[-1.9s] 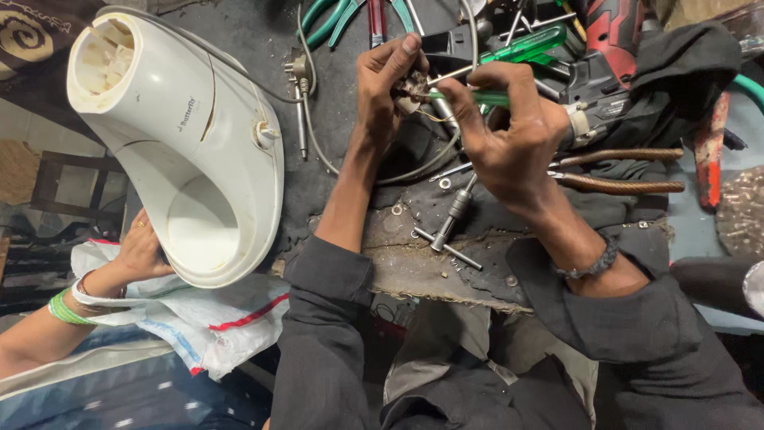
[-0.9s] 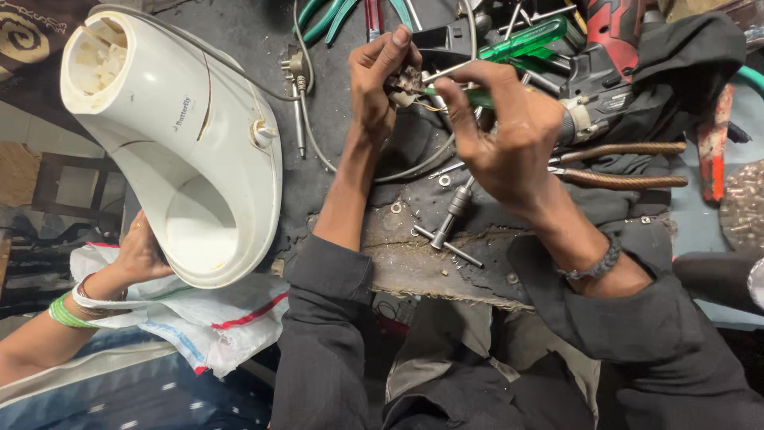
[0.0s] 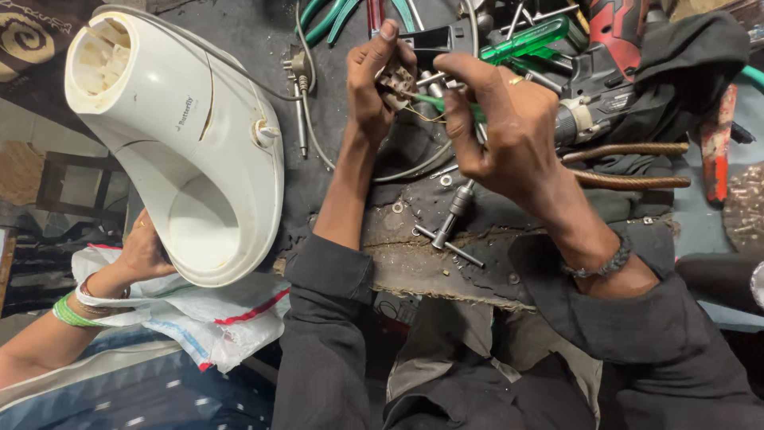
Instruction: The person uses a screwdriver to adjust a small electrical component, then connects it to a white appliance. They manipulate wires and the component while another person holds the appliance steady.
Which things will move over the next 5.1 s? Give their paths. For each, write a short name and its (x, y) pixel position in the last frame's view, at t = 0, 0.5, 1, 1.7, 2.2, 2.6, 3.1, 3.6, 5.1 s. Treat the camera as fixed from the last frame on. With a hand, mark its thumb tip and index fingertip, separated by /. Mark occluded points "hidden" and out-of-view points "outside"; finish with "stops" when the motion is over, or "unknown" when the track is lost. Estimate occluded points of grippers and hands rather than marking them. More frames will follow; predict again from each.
small green-handled screwdriver: (454, 107) (462, 97) (456, 92) (455, 104) (457, 89) (456, 98) (454, 101) (456, 92) (451, 88)
small electrical switch with wires: (396, 85) (397, 85) (397, 84) (397, 85) (395, 84) (399, 83) (400, 84) (405, 83) (411, 74)
left hand: (383, 30)/(410, 62) (381, 29)/(410, 62) (378, 31)/(409, 64) (381, 30)/(409, 63) (381, 30)/(408, 62) (382, 32)/(411, 60) (385, 31)/(413, 61) (390, 23)/(415, 54) (398, 22)/(425, 49)
right hand: (454, 91)/(449, 70) (439, 91)/(453, 69) (443, 94)/(451, 70) (433, 95)/(445, 76) (454, 97)/(450, 75) (460, 112)/(451, 92) (439, 102)/(449, 63) (438, 89)/(465, 41) (433, 86)/(456, 25)

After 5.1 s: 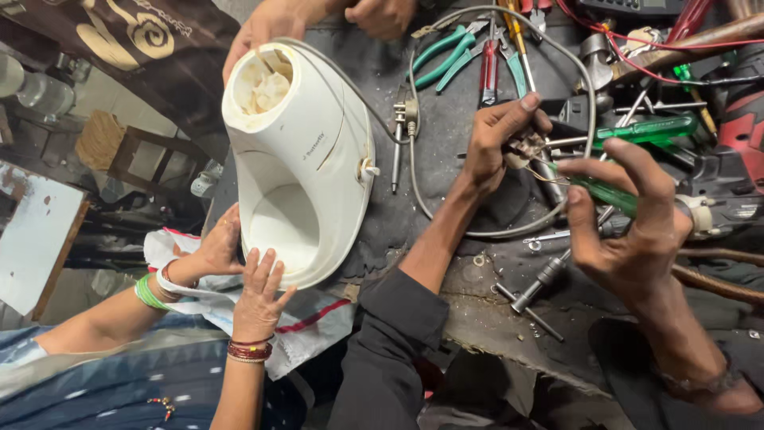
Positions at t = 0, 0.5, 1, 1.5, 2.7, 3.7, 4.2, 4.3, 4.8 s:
small green-handled screwdriver: (597, 189) (602, 183) (607, 190) (601, 200) (606, 192) (619, 187) (620, 187) (621, 183) (607, 166)
small electrical switch with wires: (525, 147) (525, 144) (520, 151) (515, 155) (510, 161) (517, 158) (520, 159) (519, 156) (511, 146)
left hand: (527, 100)/(544, 127) (521, 100)/(539, 123) (517, 102)/(534, 134) (509, 100)/(533, 133) (509, 104)/(528, 142) (520, 109)/(531, 134) (521, 112)/(531, 138) (519, 110)/(528, 132) (501, 108)/(514, 118)
right hand: (570, 178)/(624, 139) (573, 175)/(626, 140) (566, 182)/(632, 145) (564, 192)/(626, 159) (566, 189)/(621, 157) (584, 172)/(638, 145) (583, 171)/(638, 149) (588, 163)/(629, 148) (613, 147)/(602, 158)

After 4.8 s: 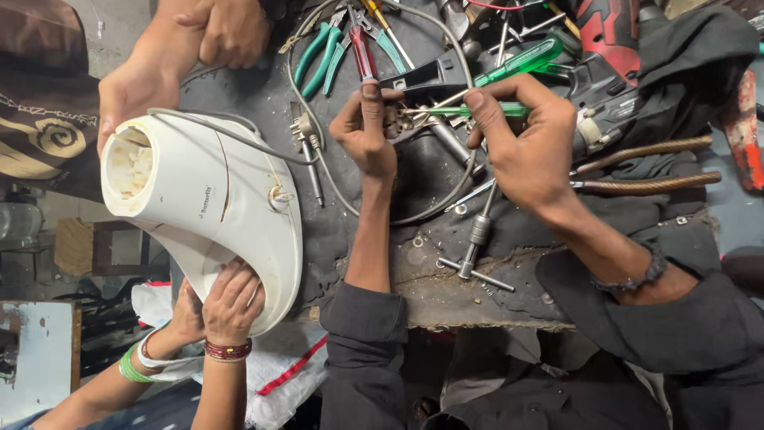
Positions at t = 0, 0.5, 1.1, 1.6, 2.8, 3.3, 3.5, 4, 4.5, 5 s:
small green-handled screwdriver: (475, 111) (479, 108) (482, 107) (479, 108) (470, 112) (462, 111) (459, 114) (459, 116) (459, 119) (463, 122)
left hand: (371, 91)/(394, 92) (376, 94)/(398, 94) (371, 93)/(391, 91) (379, 94)/(397, 92) (357, 98)/(393, 93) (350, 91)/(393, 90) (352, 91)/(397, 92) (344, 89)/(397, 95) stops
right hand: (469, 93)/(471, 104) (477, 85)/(475, 104) (477, 84)/(476, 104) (476, 86)/(475, 107) (466, 92)/(463, 96) (460, 111)/(462, 100) (459, 111)/(460, 106) (454, 113)/(457, 105) (455, 118)/(459, 108) (461, 116)/(465, 100)

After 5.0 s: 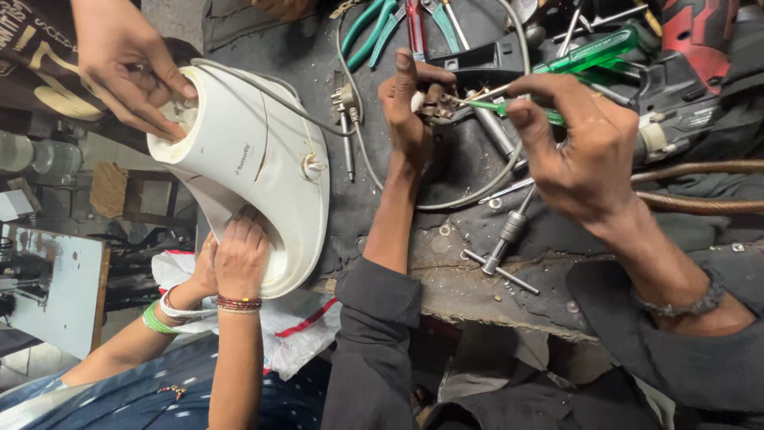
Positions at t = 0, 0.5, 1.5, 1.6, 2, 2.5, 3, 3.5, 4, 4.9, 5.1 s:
small green-handled screwdriver: (516, 111) (517, 103) (513, 128) (510, 129) (499, 143) (498, 138) (510, 137) (498, 132) (498, 135) (499, 127) (503, 126)
small electrical switch with wires: (437, 103) (434, 106) (434, 115) (434, 116) (445, 118) (437, 116) (440, 116) (428, 113) stops
left hand: (399, 60)/(449, 82) (396, 64)/(448, 81) (390, 64)/(445, 94) (390, 64)/(445, 93) (406, 67)/(457, 99) (397, 65)/(447, 94) (404, 68)/(450, 94) (394, 65)/(439, 92) stops
right hand: (515, 105)/(522, 89) (514, 107)/(525, 87) (518, 127)/(522, 121) (517, 126)/(520, 119) (489, 157)/(495, 127) (487, 144)/(490, 115) (483, 138)/(506, 106) (484, 143)/(512, 134) (474, 148)/(494, 121) (484, 142)/(492, 107) (483, 142)/(493, 102)

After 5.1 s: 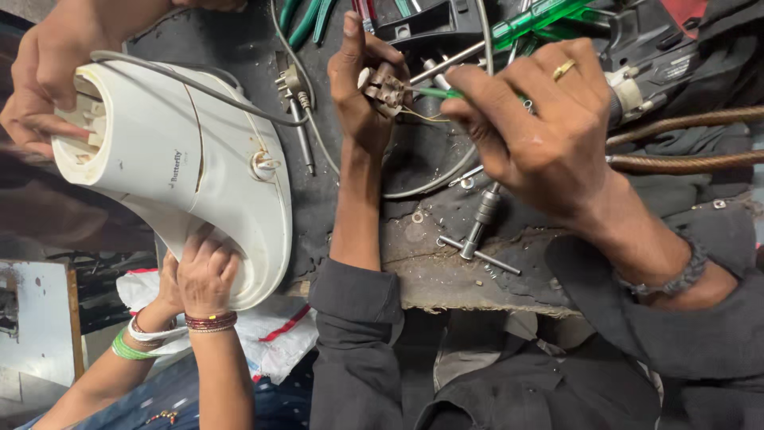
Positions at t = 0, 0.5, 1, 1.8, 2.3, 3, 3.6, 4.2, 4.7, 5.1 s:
small green-handled screwdriver: (463, 96) (459, 100) (457, 97) (457, 104) (452, 124) (449, 127) (448, 124) (447, 118) stops
right hand: (443, 116)/(448, 69) (436, 130)/(444, 81) (452, 116)/(453, 85) (469, 106)/(466, 93) (451, 121)/(452, 105) (433, 139)/(441, 111) (434, 141)/(447, 106) (435, 139)/(446, 102) (439, 124)/(449, 99) (435, 135)/(440, 99)

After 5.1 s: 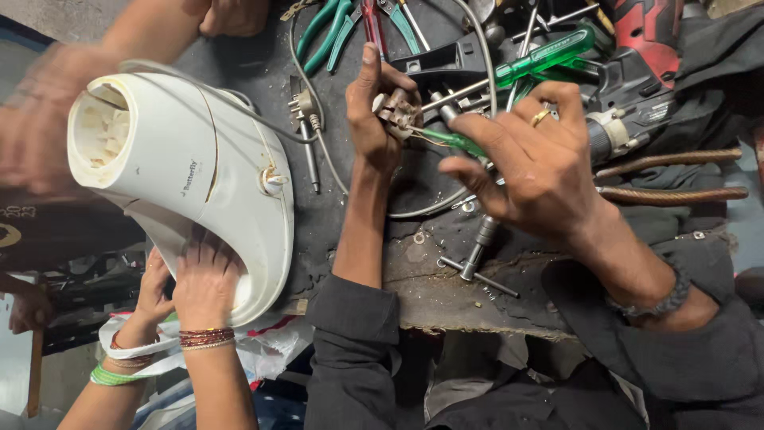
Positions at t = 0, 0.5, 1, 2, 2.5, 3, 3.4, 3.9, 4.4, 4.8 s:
small green-handled screwdriver: (461, 142) (457, 144) (463, 146) (501, 132) (464, 198) (449, 183) (454, 201) (452, 197) (484, 161) (494, 155)
small electrical switch with wires: (399, 111) (396, 111) (394, 112) (390, 110) (391, 108) (393, 108) (384, 106) (389, 111) (412, 111) (428, 98)
left hand: (361, 55)/(406, 85) (355, 55)/(403, 87) (353, 56)/(400, 86) (348, 58)/(396, 85) (349, 58)/(395, 84) (351, 62)/(395, 80) (341, 63)/(388, 79) (344, 61)/(397, 89) (377, 61)/(419, 82) (400, 62)/(429, 56)
right hand: (446, 159)/(453, 126) (453, 157)/(451, 136) (455, 158)/(444, 141) (469, 147)/(486, 132) (489, 203)/(463, 188) (467, 177)/(461, 168) (470, 196)/(471, 191) (454, 199)/(458, 190) (457, 141)/(461, 130) (468, 127)/(464, 113)

